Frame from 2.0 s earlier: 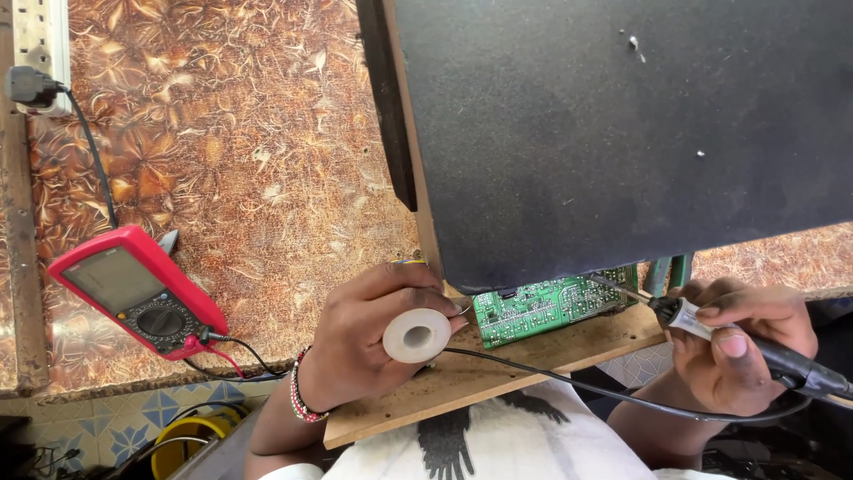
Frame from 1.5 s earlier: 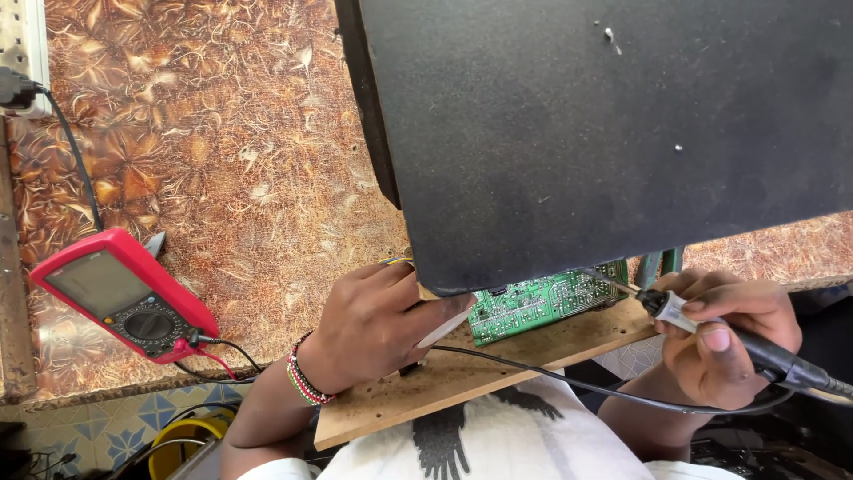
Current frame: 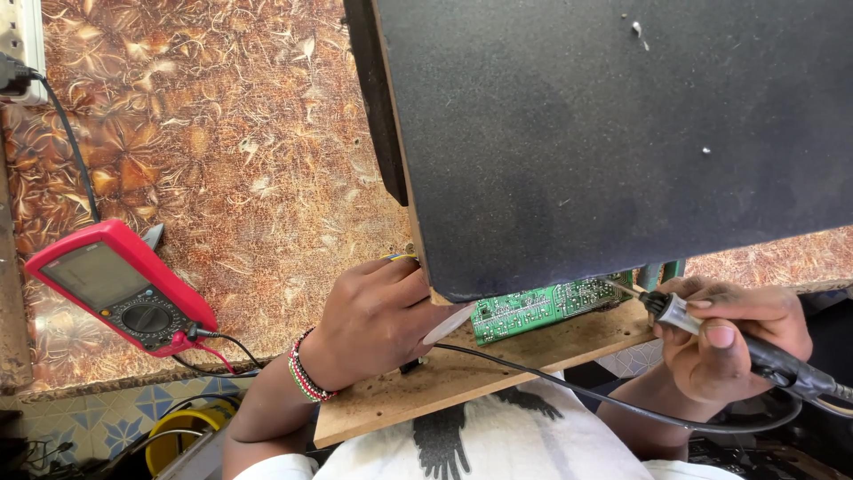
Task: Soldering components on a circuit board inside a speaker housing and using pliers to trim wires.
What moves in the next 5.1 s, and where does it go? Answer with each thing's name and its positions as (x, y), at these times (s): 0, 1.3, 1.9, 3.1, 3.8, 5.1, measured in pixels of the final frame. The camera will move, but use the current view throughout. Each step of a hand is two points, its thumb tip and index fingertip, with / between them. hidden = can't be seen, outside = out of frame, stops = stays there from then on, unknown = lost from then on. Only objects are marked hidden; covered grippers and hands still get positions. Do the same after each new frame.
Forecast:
white solder wire spool: (448, 323) (446, 323) (455, 317) (437, 334) (247, 203) (256, 204)
soldering iron: (685, 317) (696, 311) (677, 314) (681, 317) (687, 304) (349, 425)
left hand: (456, 309)/(478, 303) (463, 312)/(471, 293) (470, 297)/(475, 287) (457, 321)/(459, 302) (279, 212)/(215, 185) (332, 366)/(365, 354)
right hand: (718, 322)/(692, 312) (732, 319)/(714, 299) (700, 324)/(688, 297) (712, 331)/(689, 315) (711, 321)/(678, 295) outside

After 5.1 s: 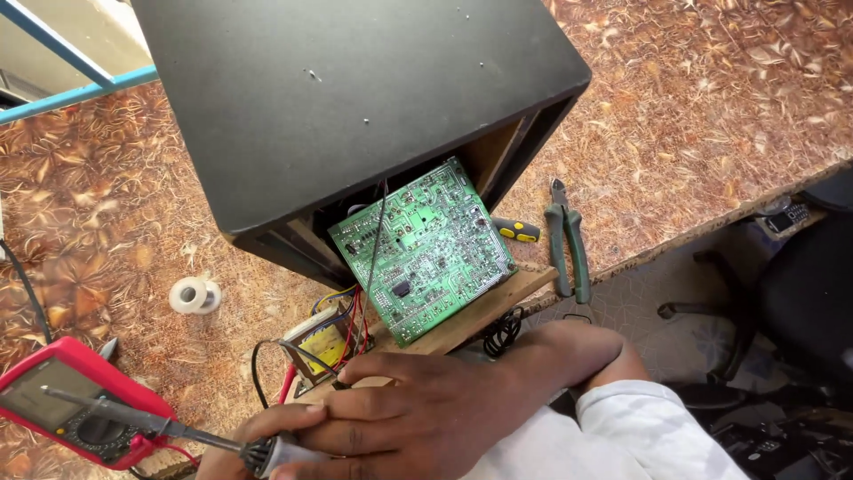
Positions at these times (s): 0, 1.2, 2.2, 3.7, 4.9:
soldering iron: (291, 461) hidden outside outside outside
green-handled cutting pliers: (566, 237) (565, 228) (490, 238) (468, 232) (611, 264)
right hand: (356, 466)/(283, 469) (556, 256)/(585, 233) (515, 246)/(510, 231) (478, 226)/(521, 237) (655, 273)/(612, 212)

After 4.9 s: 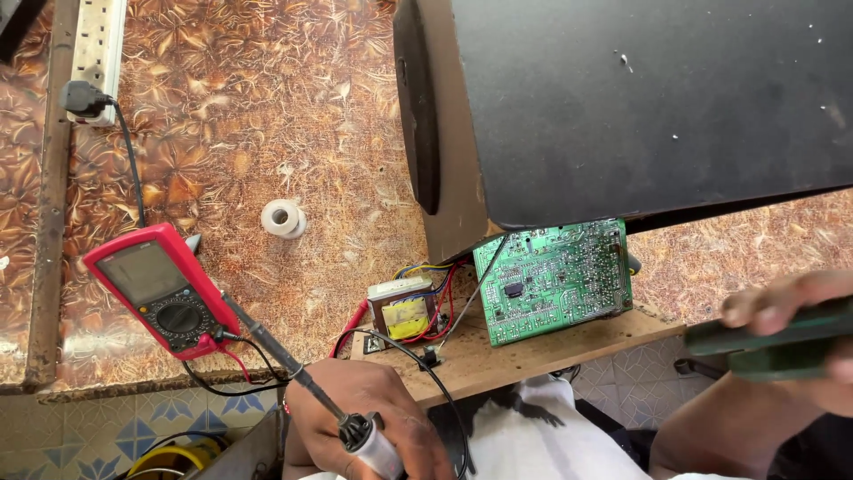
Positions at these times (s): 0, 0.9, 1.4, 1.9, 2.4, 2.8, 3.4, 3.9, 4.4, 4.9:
soldering iron: (371, 447) (376, 443) (375, 442) (371, 444) (370, 443) (370, 443) (302, 380) (246, 329) (350, 401) (402, 420)
green-handled cutting pliers: (780, 344) (618, 254) (612, 252) (608, 248) (607, 252) (655, 282) (832, 247) (683, 236) (693, 248) (693, 248)
right hand: (835, 373)/(801, 289) (630, 259)/(665, 271) (685, 256)/(681, 292) (694, 247)/(686, 290) (650, 239)/(677, 278) (670, 297)/(688, 278) (837, 235)/(804, 220) (649, 242)/(661, 254) (728, 227)/(728, 226) (558, 477)/(505, 425)

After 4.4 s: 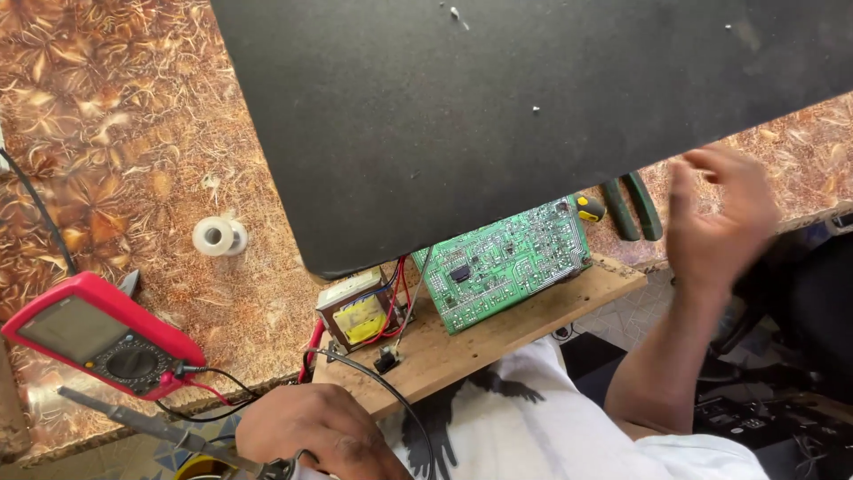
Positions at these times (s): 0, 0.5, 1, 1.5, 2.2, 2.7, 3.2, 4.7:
white solder wire spool: (219, 237) (219, 237) (219, 237) (219, 237) (219, 237) (219, 237) (219, 237) (395, 408)
soldering iron: (260, 467) outside outside (345, 470) (611, 428) (797, 217) outside (752, 334)
left hand: outside outside outside (385, 468)/(385, 463) outside/(445, 451) outside (275, 263)/(209, 229) (444, 434)/(468, 332)
right hand: (683, 160)/(683, 158) outside/(443, 448) outside/(404, 454) outside/(392, 437) (621, 470)/(617, 440) (809, 236)/(824, 218) outside/(809, 333) (798, 359)/(741, 326)

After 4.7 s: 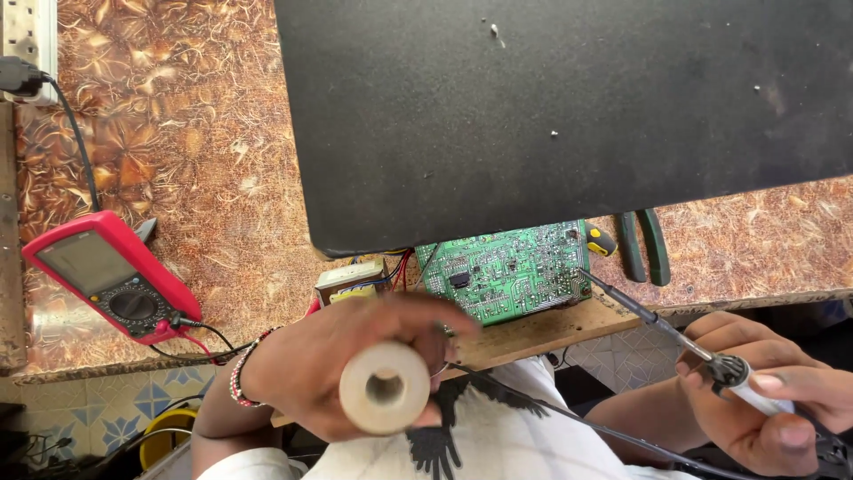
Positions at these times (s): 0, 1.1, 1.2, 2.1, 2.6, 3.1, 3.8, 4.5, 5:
white solder wire spool: (385, 388) (485, 329) (477, 333) (486, 272) (484, 280) (486, 278) (488, 274) (492, 277) (493, 271)
soldering iron: (753, 387) (602, 329) (589, 315) (668, 335) (652, 315) (645, 315) (658, 300) (651, 293) (651, 295)
left hand: (430, 420)/(471, 328) (499, 348)/(507, 318) (495, 349)/(493, 307) (465, 277)/(486, 222) (484, 257)/(495, 219) (487, 259)/(499, 219) (494, 265)/(505, 223) (502, 263)/(505, 212) (486, 257)/(503, 214)
right hand: (796, 421)/(743, 378) (547, 352)/(556, 336) (543, 343)/(547, 323) (686, 360)/(684, 331) (661, 333)/(663, 311) (650, 332)/(645, 314) (664, 311)/(672, 297) (654, 308)/(657, 292) (661, 309)/(659, 294)

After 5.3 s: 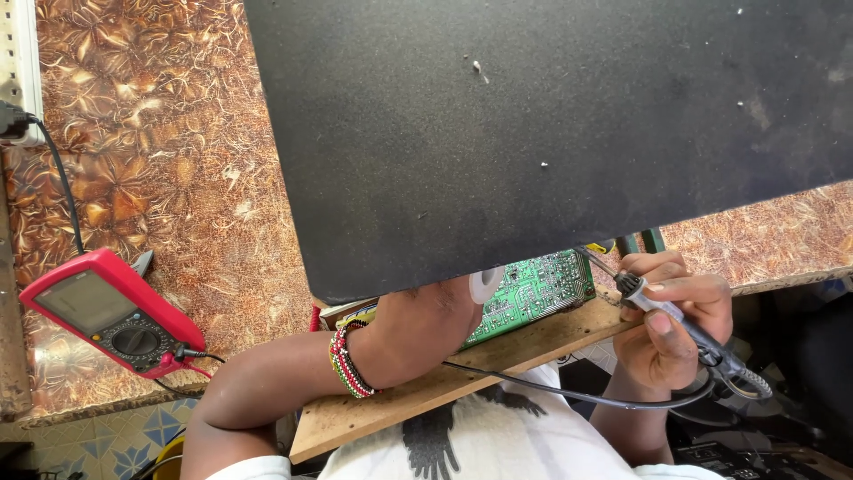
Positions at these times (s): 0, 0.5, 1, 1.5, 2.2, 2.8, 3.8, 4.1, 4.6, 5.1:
left hand: (465, 285)/(471, 234) (466, 289)/(465, 240) (473, 298)/(466, 243) (477, 305)/(467, 245) (467, 281)/(471, 235) (494, 255)/(489, 221) (488, 272)/(484, 231) (493, 268)/(490, 222) (475, 263)/(483, 227) (465, 266)/(480, 231)

